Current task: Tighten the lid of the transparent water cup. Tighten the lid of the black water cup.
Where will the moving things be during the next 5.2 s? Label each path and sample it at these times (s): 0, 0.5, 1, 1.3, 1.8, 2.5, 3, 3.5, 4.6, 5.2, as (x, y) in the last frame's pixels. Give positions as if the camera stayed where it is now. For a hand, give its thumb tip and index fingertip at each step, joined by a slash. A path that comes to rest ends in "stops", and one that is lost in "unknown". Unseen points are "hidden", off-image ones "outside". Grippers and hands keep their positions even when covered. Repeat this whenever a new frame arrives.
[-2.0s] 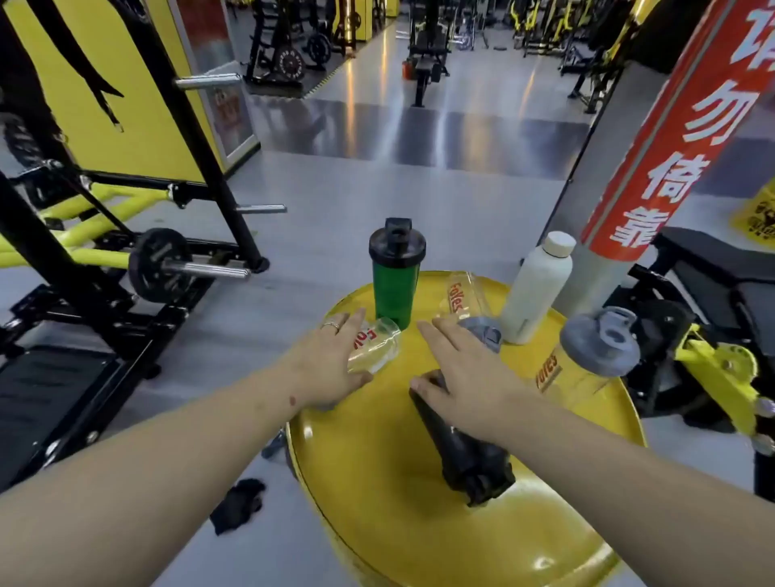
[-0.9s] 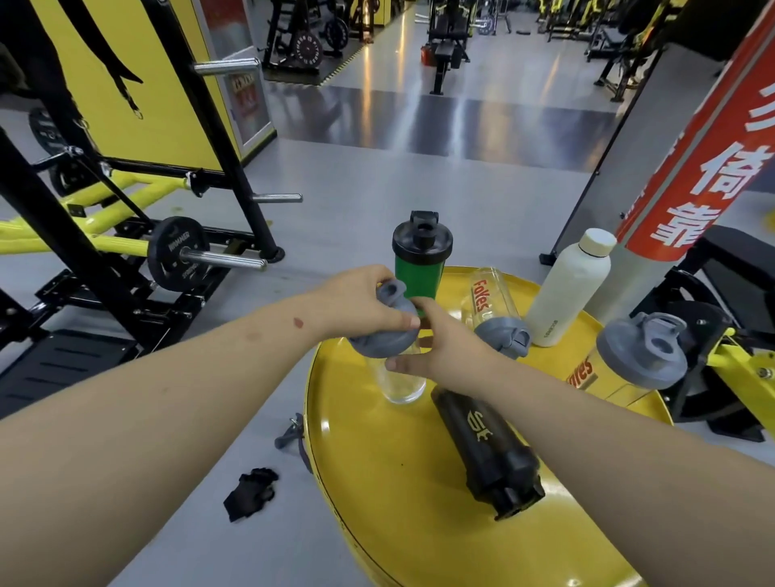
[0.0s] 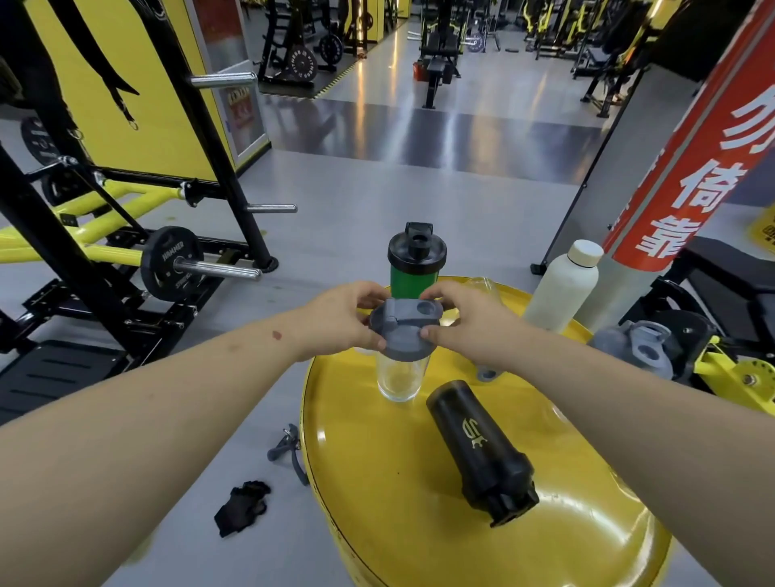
clear shaker cup with gray lid: (403, 349) (404, 354) (400, 357) (402, 361) (401, 364) (405, 368) (397, 373) stops
black shaker cup: (482, 450) (482, 450) (482, 450) (482, 450) (482, 450) (482, 449) (535, 332) (522, 278) (501, 361) (497, 382)
left hand: (385, 348)/(393, 297) (397, 361)/(398, 297) (392, 369)/(406, 306) (391, 372)/(412, 312) (389, 378)/(406, 311) (411, 381)/(435, 303) (469, 363)/(488, 283) (480, 340)/(482, 294) (501, 375)/(508, 327) (501, 392)/(506, 344)
right hand: (418, 330)/(420, 298) (420, 371)/(406, 304) (415, 369)/(411, 309) (413, 370)/(419, 312) (412, 379)/(419, 315) (445, 462)/(475, 416) (500, 352)/(519, 330) (575, 277)/(514, 217) (523, 394)/(499, 319) (524, 410)/(498, 344)

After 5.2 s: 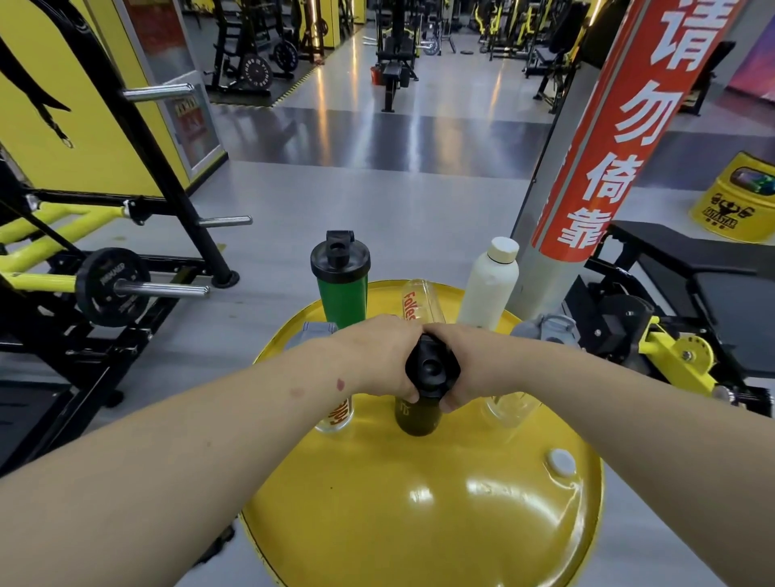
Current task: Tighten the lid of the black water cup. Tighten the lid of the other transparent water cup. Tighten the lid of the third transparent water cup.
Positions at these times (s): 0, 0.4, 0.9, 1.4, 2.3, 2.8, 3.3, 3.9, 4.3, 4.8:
black shaker cup: (425, 385) (425, 385) (425, 385) (425, 385) (425, 385) (425, 385) (425, 385) (425, 385) (425, 394) (415, 369)
clear shaker cup with gray lid: (420, 310) (420, 310) (420, 310) (427, 305) (426, 307) (424, 285) (417, 288) stops
left hand: (419, 397)/(426, 347) (374, 324)/(412, 293) (379, 302)/(412, 292) (394, 335)/(398, 329) (402, 339)/(404, 342) (421, 292)/(412, 285) (418, 280)/(412, 288) (426, 330)/(390, 324) (460, 382)/(440, 340) (423, 374)/(442, 326)
right hand: (442, 412)/(419, 347) (462, 316)/(432, 295) (460, 304)/(426, 295) (446, 341)/(440, 329) (439, 342)/(437, 315) (442, 296)/(435, 281) (426, 280)/(423, 235) (414, 320)/(415, 273) (417, 316)/(420, 263) (421, 316)/(417, 261)

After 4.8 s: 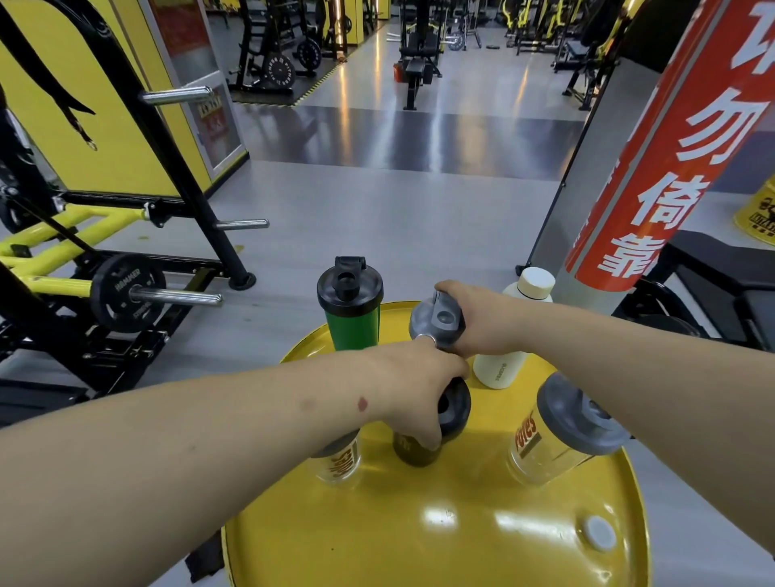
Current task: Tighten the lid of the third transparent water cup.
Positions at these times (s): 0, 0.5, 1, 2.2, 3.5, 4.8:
clear shaker cup with gray lid: (334, 447) (334, 447) (334, 447) (334, 447) (342, 426) (337, 430)
black shaker cup: (430, 418) (412, 360) (429, 290) (435, 332) stops
clear shaker cup with gray lid: (435, 332) (453, 354) (446, 388) (437, 412) (439, 425) (439, 427)
left hand: (440, 437)/(463, 375) (422, 356)/(457, 303) (441, 288)/(460, 233) (412, 345)/(456, 288) (321, 447)/(373, 364) (350, 451)/(361, 341)
right hand: (439, 357)/(436, 291) (454, 382)/(445, 304) (462, 420)/(453, 345) (453, 448)/(437, 356) (456, 470)/(433, 376) (447, 468)/(434, 368)

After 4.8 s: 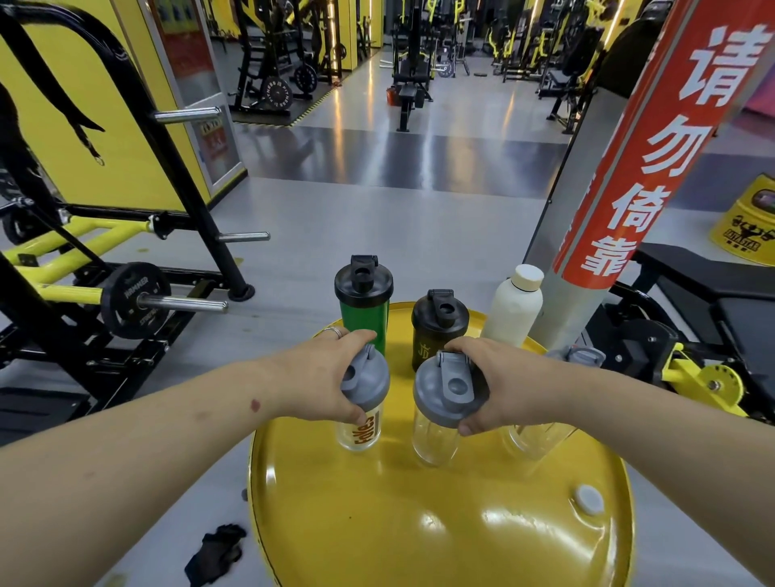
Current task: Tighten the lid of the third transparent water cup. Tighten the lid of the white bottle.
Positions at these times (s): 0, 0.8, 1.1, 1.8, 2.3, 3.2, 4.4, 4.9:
clear shaker cup with gray lid: (551, 405) (551, 405) (551, 405) (551, 405) (565, 402) (551, 412) (543, 423) (543, 423)
left hand: (371, 418)/(377, 325) (368, 425)/(372, 331) (364, 424)/(372, 330) (466, 431)/(476, 327) (553, 416)/(538, 351) (562, 429)/(553, 379) (460, 333)/(462, 288) (446, 331)/(459, 299)
right hand: (456, 430)/(441, 349) (453, 428)/(442, 346) (453, 428)/(443, 343) (529, 387)/(504, 316) (578, 414)/(569, 335) (575, 441)/(555, 369) (517, 284)/(518, 249) (526, 281)/(520, 263)

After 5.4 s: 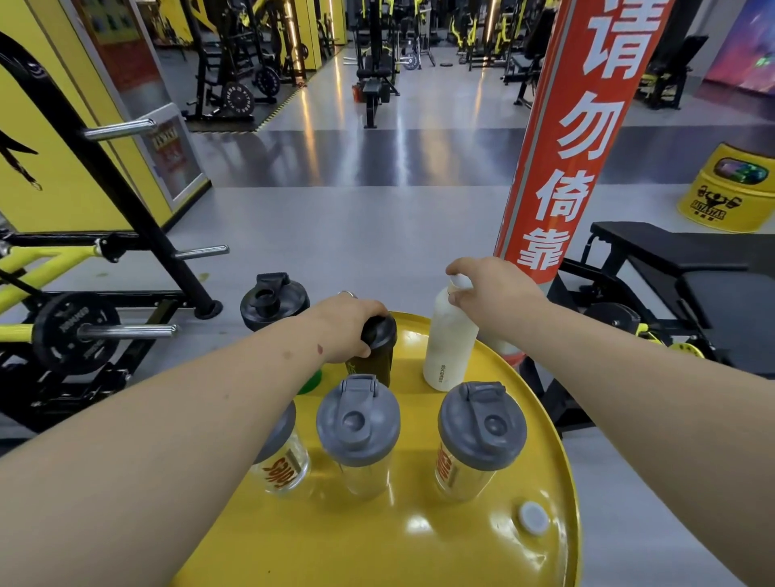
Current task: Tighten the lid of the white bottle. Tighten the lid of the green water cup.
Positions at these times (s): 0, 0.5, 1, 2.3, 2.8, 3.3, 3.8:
black shaker cup: (372, 350) (372, 349) (362, 344) (351, 350) (354, 346) (356, 345) (360, 342)
left hand: (368, 349)/(386, 310) (368, 350)/(386, 311) (339, 310)/(371, 275) (272, 340)/(278, 277) (283, 340)/(279, 275) (284, 340)/(279, 275) (293, 330)/(282, 252)
right hand: (452, 288)/(448, 267) (456, 286)/(453, 264) (450, 289)/(461, 260) (341, 329)/(334, 285) (349, 360)/(341, 299) (348, 359)/(352, 303) (364, 271)/(370, 229)

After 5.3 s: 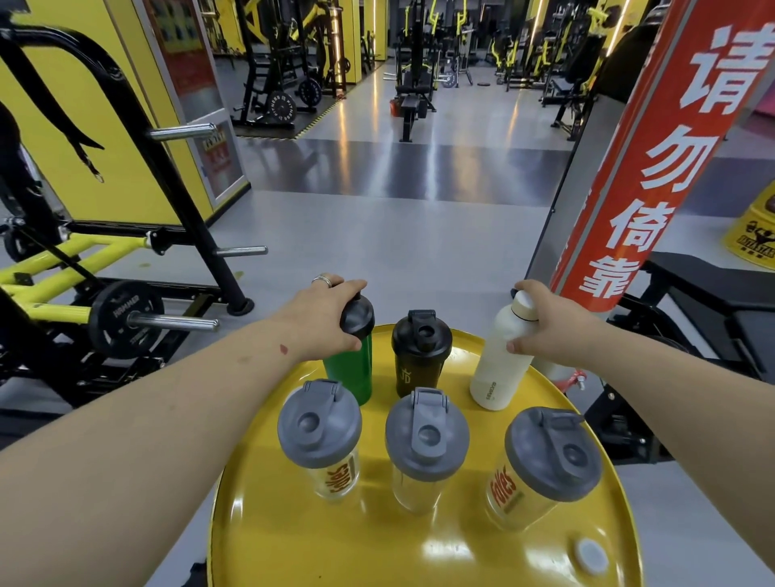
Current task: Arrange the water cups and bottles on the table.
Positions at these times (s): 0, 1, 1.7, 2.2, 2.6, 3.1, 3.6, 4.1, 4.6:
clear shaker cup with gray lid: (540, 467) (540, 467) (540, 467) (540, 467) (540, 467) (535, 463) (518, 450) (514, 450) (521, 453)
left hand: (361, 345)/(362, 279) (365, 383)/(366, 319) (331, 479)/(358, 379) (340, 485)/(357, 370) (338, 477)/(355, 370) (340, 475)/(355, 374) (340, 474)/(354, 373) (341, 480)/(349, 368) (332, 490)/(340, 382)
right hand: (507, 347)/(517, 286) (427, 394)/(425, 336) (430, 498)/(403, 396) (451, 439)/(442, 348) (468, 482)/(447, 369) (523, 479)/(517, 409) (539, 492)/(498, 387) (545, 491)/(511, 389) (549, 502)/(520, 409)

